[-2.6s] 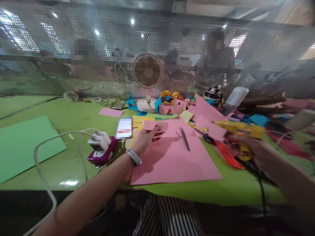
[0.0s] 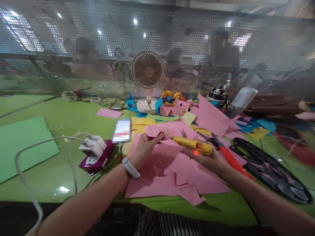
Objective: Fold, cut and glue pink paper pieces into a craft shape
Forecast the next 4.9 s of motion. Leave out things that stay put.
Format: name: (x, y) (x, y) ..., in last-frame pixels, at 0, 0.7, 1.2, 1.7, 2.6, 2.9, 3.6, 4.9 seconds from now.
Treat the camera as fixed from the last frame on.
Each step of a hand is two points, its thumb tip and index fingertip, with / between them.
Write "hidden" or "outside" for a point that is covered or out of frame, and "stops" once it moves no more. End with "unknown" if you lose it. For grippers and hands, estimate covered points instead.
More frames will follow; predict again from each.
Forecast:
yellow hot glue gun: (196, 146) (196, 146) (196, 146) (196, 147) hidden hidden (263, 166) (263, 166)
metal tweezers: (184, 134) (184, 134) (184, 134) (184, 134) (184, 134) (184, 134) (187, 120) (176, 119)
small pink paper piece with green marks: (160, 132) (160, 132) (161, 132) (161, 133) (145, 124) (147, 126) (140, 127) (141, 124)
left hand: (165, 134)/(166, 136) (165, 134)/(167, 136) (166, 134)/(166, 137) (167, 136)/(167, 140) (152, 125)/(152, 126) (153, 125)/(153, 126) (149, 126)/(149, 127) (146, 124)/(145, 125)

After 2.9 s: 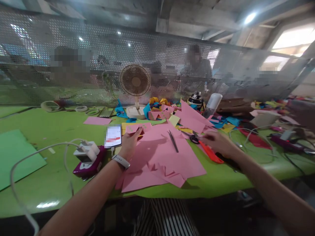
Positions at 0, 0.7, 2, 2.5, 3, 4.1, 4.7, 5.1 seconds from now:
metal tweezers: (173, 141) (172, 122) (163, 123) (161, 124) hidden (165, 119) (164, 123) (164, 124)
left hand: (143, 128)/(143, 129) (140, 129)/(140, 131) (137, 128)/(136, 130) (137, 128)/(136, 130) (137, 128)/(137, 130) (138, 127)/(137, 130) (142, 129)/(144, 133) (145, 131)/(142, 130)
right hand: (200, 138)/(203, 142) (175, 127)/(173, 122) (159, 124)/(157, 126) (156, 126)/(154, 126) unknown

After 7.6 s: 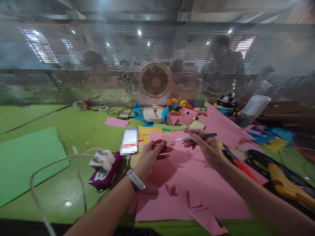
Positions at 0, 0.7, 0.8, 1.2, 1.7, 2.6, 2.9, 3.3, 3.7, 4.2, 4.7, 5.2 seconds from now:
metal tweezers: (194, 138) (194, 138) (194, 138) (194, 139) (194, 138) (194, 142) (192, 144) (191, 145) (190, 146) (189, 146) (184, 145) (187, 145)
small pink paper piece with green marks: (161, 138) (161, 138) (161, 138) (160, 139) (160, 138) (165, 140) (165, 141) (164, 142) (163, 143) (161, 143) stops
left hand: (166, 142)/(165, 143) (167, 142)/(166, 144) (167, 142)/(166, 144) (167, 142)/(167, 145) (169, 144)/(169, 145) (175, 151)/(175, 147) (175, 151)/(175, 150) (176, 152)/(176, 150) (175, 150)/(174, 145) (170, 145)/(170, 143) (170, 145)/(167, 137) (171, 144)/(168, 137)
right hand: (192, 134)/(188, 132) (191, 135)/(188, 133) (191, 135)/(188, 133) (192, 134)/(188, 133) (191, 135)/(188, 134) (184, 142)/(180, 138) (181, 146)/(178, 140) (179, 147)/(177, 141) stops

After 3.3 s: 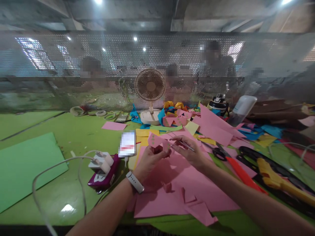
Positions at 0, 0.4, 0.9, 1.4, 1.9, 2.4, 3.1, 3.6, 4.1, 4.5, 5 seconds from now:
metal tweezers: (185, 144) (183, 145) (180, 140) (175, 135) (180, 125) (178, 117) (193, 116) (198, 112) (191, 119) (188, 121) (187, 120)
small pink paper piece with green marks: (159, 142) (159, 143) (157, 144) (155, 145) (156, 144) (159, 142) (164, 136) (167, 135) (161, 140) (158, 146) (161, 148)
left hand: (171, 151)/(171, 150) (170, 149)/(169, 144) (165, 145)/(166, 143) (165, 145)/(163, 138) (166, 144)/(163, 138) (156, 140)/(158, 139) (153, 136)/(153, 138) (156, 139)/(158, 140) (163, 143)/(165, 143) (166, 144)/(168, 148) (170, 146)/(171, 151)
right hand: (174, 146)/(172, 141) (174, 148)/(171, 141) (174, 148)/(172, 141) (173, 149)/(170, 143) (174, 148)/(171, 143) (175, 146)/(172, 142) (184, 135)/(184, 132) (182, 135)/(183, 130) (177, 139)/(178, 134) (175, 144)/(174, 136) (177, 142)/(174, 139)

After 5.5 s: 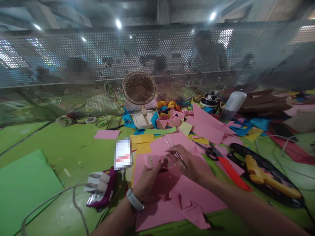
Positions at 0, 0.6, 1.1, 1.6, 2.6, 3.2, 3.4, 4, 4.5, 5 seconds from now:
metal tweezers: (176, 152) (186, 142) (189, 100) (198, 135) (200, 146) stops
small pink paper piece with green marks: (156, 161) (161, 149) (174, 100) (172, 110) (172, 110) (172, 110) (172, 110) (172, 110) hidden hidden
jagged pink paper offcut: (186, 206) (186, 206) (186, 206) (186, 206) (186, 206) (187, 200) (186, 197) (189, 160) (172, 113) (172, 113)
left hand: (164, 159)/(167, 162) (160, 158)/(163, 156) (159, 156)/(162, 154) (160, 157)/(162, 155) (154, 154)/(155, 150) (169, 172)/(169, 156) (169, 174)/(169, 159) (167, 174)/(170, 160) (166, 174)/(169, 161) (169, 174)/(171, 162)
right hand: (171, 156)/(167, 153) (176, 144)/(174, 139) (183, 101)/(183, 98) (201, 146)/(195, 142) unknown

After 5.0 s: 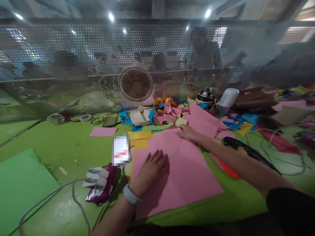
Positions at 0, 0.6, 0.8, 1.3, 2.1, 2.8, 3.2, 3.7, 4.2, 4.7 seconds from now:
large pink paper sheet: (166, 140) (169, 140) (173, 145) (172, 153) (168, 162) (172, 171) stops
small pink paper rectangle: hidden hidden hidden (178, 165) (180, 167) (181, 169) (176, 155) (175, 159) (172, 158) (172, 158)
left hand: (166, 168)/(168, 156) (166, 167)/(166, 156) (171, 171)/(169, 151) (170, 168)/(180, 157) unknown
right hand: (177, 134)/(178, 128) (179, 131)/(180, 127) (186, 141)/(182, 132) (190, 170)/(182, 150) (199, 156)/(191, 149) (191, 171)/(186, 171) (187, 177)/(178, 158) (187, 189)/(176, 164) (185, 187)/(175, 161) (181, 178)/(175, 155)

